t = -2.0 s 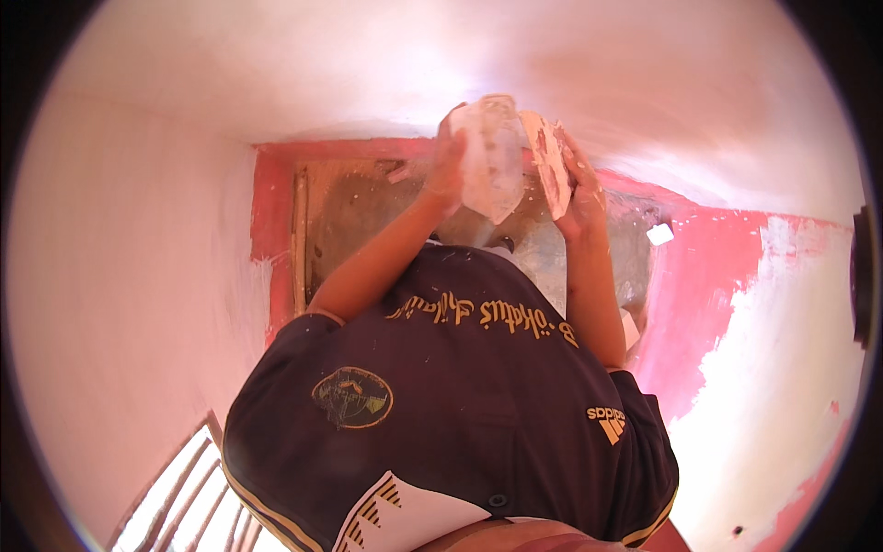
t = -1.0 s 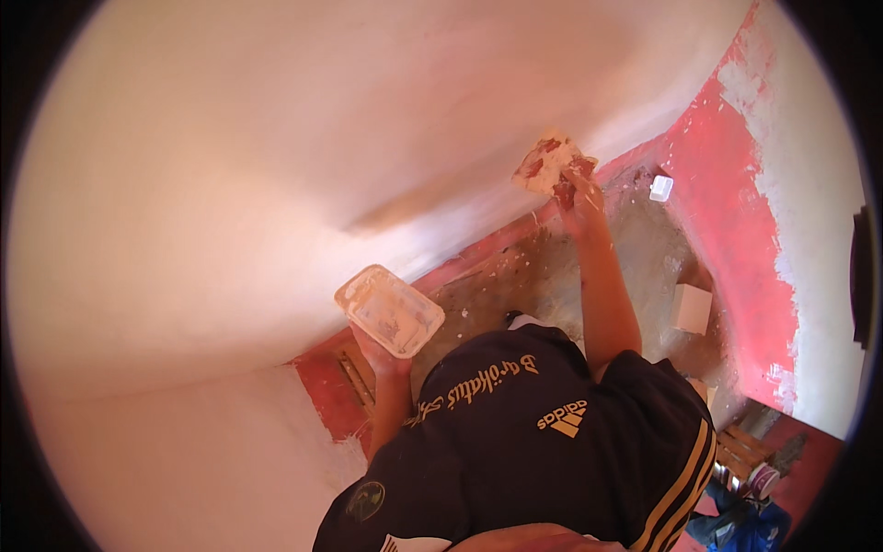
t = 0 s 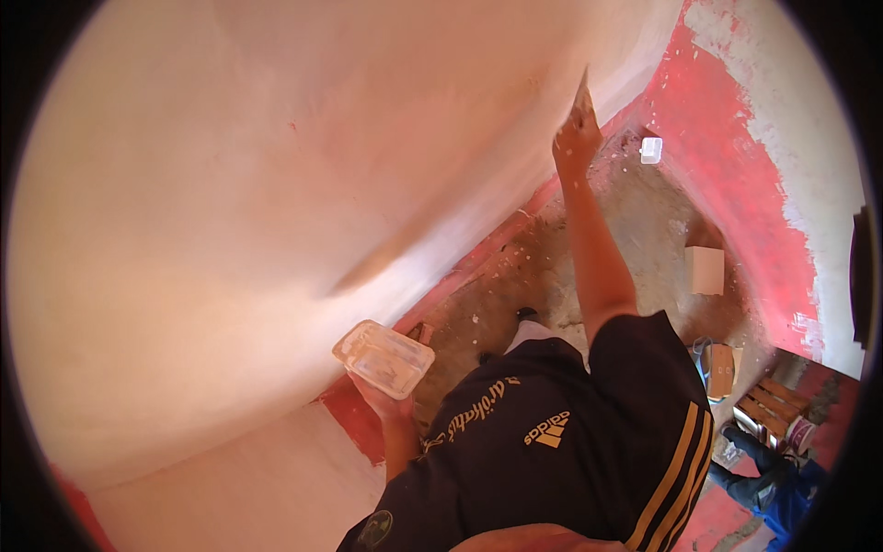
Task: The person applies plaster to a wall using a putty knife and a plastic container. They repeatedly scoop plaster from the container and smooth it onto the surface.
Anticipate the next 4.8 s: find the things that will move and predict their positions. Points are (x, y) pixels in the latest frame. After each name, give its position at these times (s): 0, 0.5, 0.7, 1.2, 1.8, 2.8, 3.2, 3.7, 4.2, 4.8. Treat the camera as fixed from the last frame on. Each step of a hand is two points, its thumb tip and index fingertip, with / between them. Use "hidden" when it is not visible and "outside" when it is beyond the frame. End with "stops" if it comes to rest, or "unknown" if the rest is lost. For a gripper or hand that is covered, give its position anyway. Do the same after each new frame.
clear plastic plaster container: (384, 359) (384, 358) (384, 358) (383, 358) (376, 358) (367, 365) (372, 364) (376, 360) (430, 326) (449, 319)
red plaster-covered putty knife: (582, 94) (586, 94) (473, 158) (456, 188) (506, 166) (514, 171) (470, 185) (493, 161) (484, 170) (469, 193)
right hand: (559, 122)/(559, 110) (571, 107)/(564, 98) (499, 156)/(497, 140) (484, 172)/(484, 154) (526, 170)/(518, 171) (520, 181)/(516, 174) (494, 189)/(494, 183) (498, 182)/(493, 172) (493, 189)/(493, 167) (496, 197)/(483, 178)

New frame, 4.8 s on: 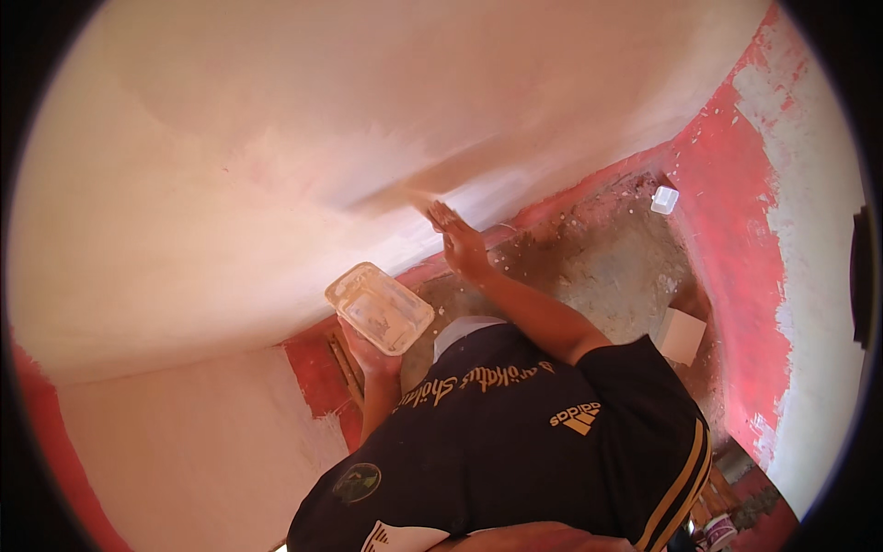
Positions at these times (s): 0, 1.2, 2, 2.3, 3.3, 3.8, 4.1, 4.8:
clear plastic plaster container: (379, 309) (335, 323) (332, 326) (332, 324) (348, 325) (348, 336) (344, 349) (324, 372)
red plaster-covered putty knife: (425, 207) (555, 142) (443, 176) (542, 151) (366, 271) (353, 265) (536, 112) (448, 166)
left hand: (338, 316)/(357, 287) (303, 327)/(322, 304) (303, 321)/(321, 303) (307, 318)/(323, 303) (318, 336)/(330, 308) (322, 352)/(330, 322) (314, 362)/(322, 333) (297, 380)/(306, 354)
right hand: (451, 215)/(441, 196) (532, 165)/(529, 161) (441, 205)/(447, 185) (532, 169)/(532, 162) (404, 284)/(393, 266) (394, 270)/(378, 258) (515, 154)/(520, 130) (440, 191)/(459, 170)

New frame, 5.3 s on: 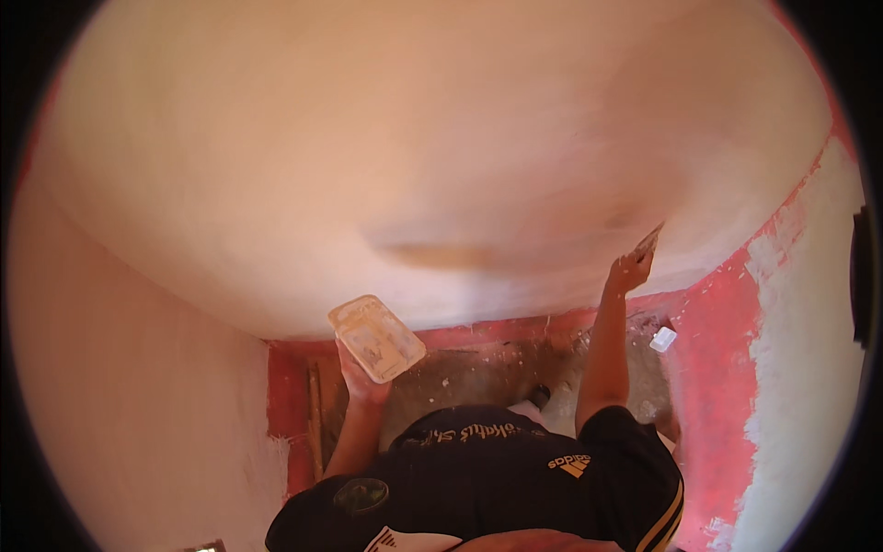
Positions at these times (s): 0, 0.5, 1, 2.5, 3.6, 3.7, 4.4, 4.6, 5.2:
clear plastic plaster container: (377, 338) (370, 362) hidden (381, 357) (294, 335) (294, 333) (293, 340) (295, 341) (337, 350)
red plaster-covered putty knife: (647, 241) (615, 253) (485, 236) (474, 269) (398, 240) (390, 263) (442, 262) (460, 162) (442, 342)
left hand: (340, 336)/(365, 312) (334, 358)/(361, 334) unknown
right hand: (627, 244)/(629, 238) (595, 255)/(602, 242) (486, 259)/(488, 242) (488, 292)/(477, 270) (406, 260)/(397, 247) (395, 279)/(386, 267) (446, 265)/(442, 249) (459, 197)/(462, 179) (456, 350)/(460, 342)

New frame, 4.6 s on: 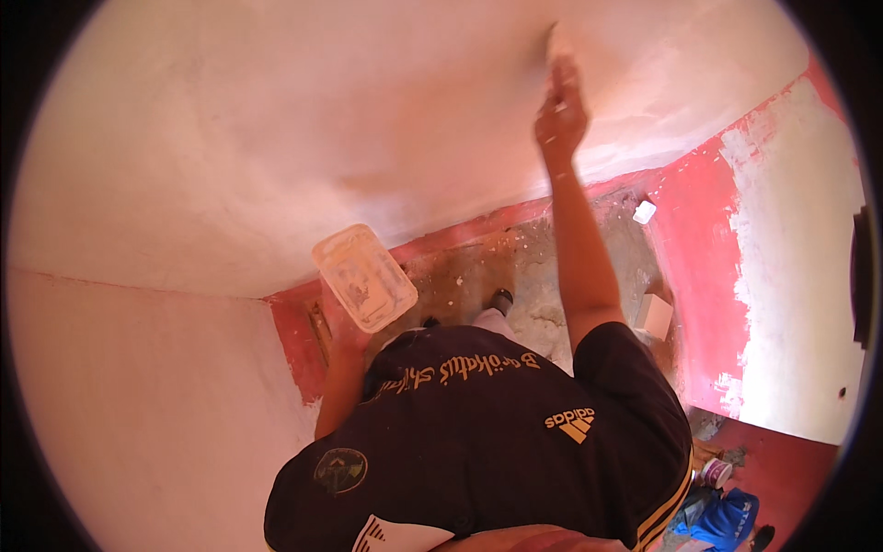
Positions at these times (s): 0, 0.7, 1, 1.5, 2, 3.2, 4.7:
clear plastic plaster container: (364, 277) (411, 271) (493, 226) (549, 208) (575, 212) (554, 226) (535, 209)
red plaster-covered putty knife: (557, 55) (521, 231) (563, 207) (581, 189) (600, 189) (567, 224) (573, 200)
left hand: (326, 276)/(351, 253) (365, 264)/(405, 243) (454, 227)/(488, 205) (528, 209)/(545, 180) (548, 203)/(563, 184) (520, 216)/(544, 196) (494, 177)/(533, 172)
right hand: (560, 87)/(555, 71) (539, 235)/(538, 227) (573, 220)/(573, 207) (590, 192)/(586, 173) (610, 184)/(600, 162) (587, 212)/(580, 188) (584, 198)/(566, 178)

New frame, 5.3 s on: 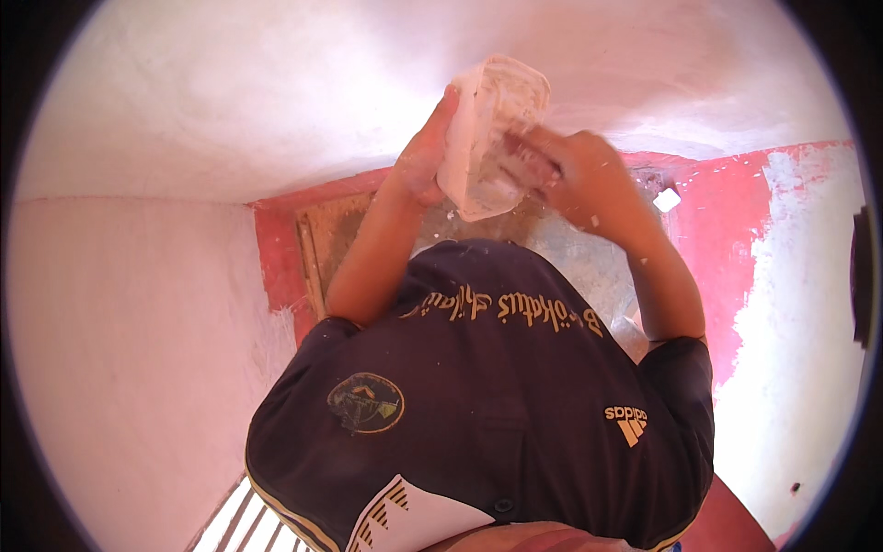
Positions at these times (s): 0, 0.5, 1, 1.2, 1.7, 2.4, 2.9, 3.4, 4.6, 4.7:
clear plastic plaster container: (491, 137) (497, 136) (521, 145) (563, 147) (649, 168) (678, 186) (684, 189) (687, 198) (696, 219) (693, 216)
red plaster-covered putty knife: (517, 163) (546, 120) (582, 141) (622, 140) (684, 181) (710, 178) (712, 179) (712, 191) (722, 254) (731, 236)
left hand: (439, 86)/(496, 93) (441, 89)/(505, 94) (458, 97)/(521, 100) (511, 98)/(562, 101) (623, 123)/(650, 127) (656, 157)/(670, 144) (669, 167)/(675, 149) (671, 170)/(683, 157) (686, 175)/(714, 190) (683, 175)/(707, 182)
right hand: (533, 154)/(518, 124) (568, 129)/(552, 96) (596, 138)/(584, 98) (633, 144)/(624, 107) (697, 174)/(694, 142) (727, 172)/(725, 141) (726, 175)/(726, 148) (725, 189)/(725, 159) (728, 245)/(728, 221) (732, 235)/(733, 209)

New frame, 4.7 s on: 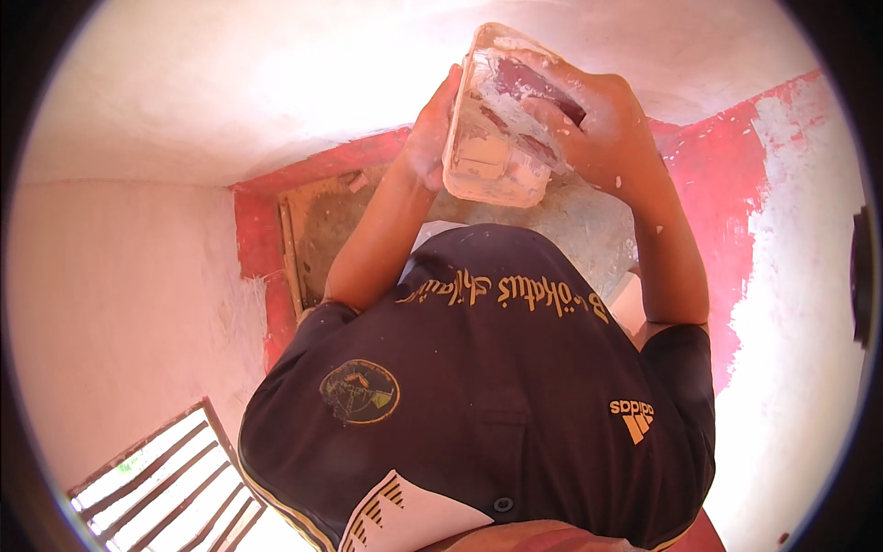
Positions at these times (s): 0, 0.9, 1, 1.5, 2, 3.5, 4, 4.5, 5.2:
clear plastic plaster container: (504, 117) (488, 95) (472, 85) (387, 77) (327, 80) (287, 101) (271, 92) (294, 85) (371, 67)
red plaster-covered putty knife: (524, 113) (527, 109) (548, 95) (463, 94) (383, 91) (286, 122) (280, 122) (313, 120) (383, 104)
left hand: (455, 71)/(514, 70) (425, 52)/(494, 50) (401, 47)/(472, 41) (315, 66)/(364, 24) (269, 74)/(327, 40) (246, 90)/(293, 65) (224, 98)/(271, 61) (229, 108)/(286, 41) (327, 87)/(392, 38)
right hand: (528, 112)/(505, 73) (537, 98)/(514, 63) (545, 79)/(526, 46) (463, 63)/(453, 50) (376, 76)/(371, 61) (283, 103)/(284, 85) (277, 98)/(283, 85) (311, 93)/(321, 84) (405, 67)/(409, 53)

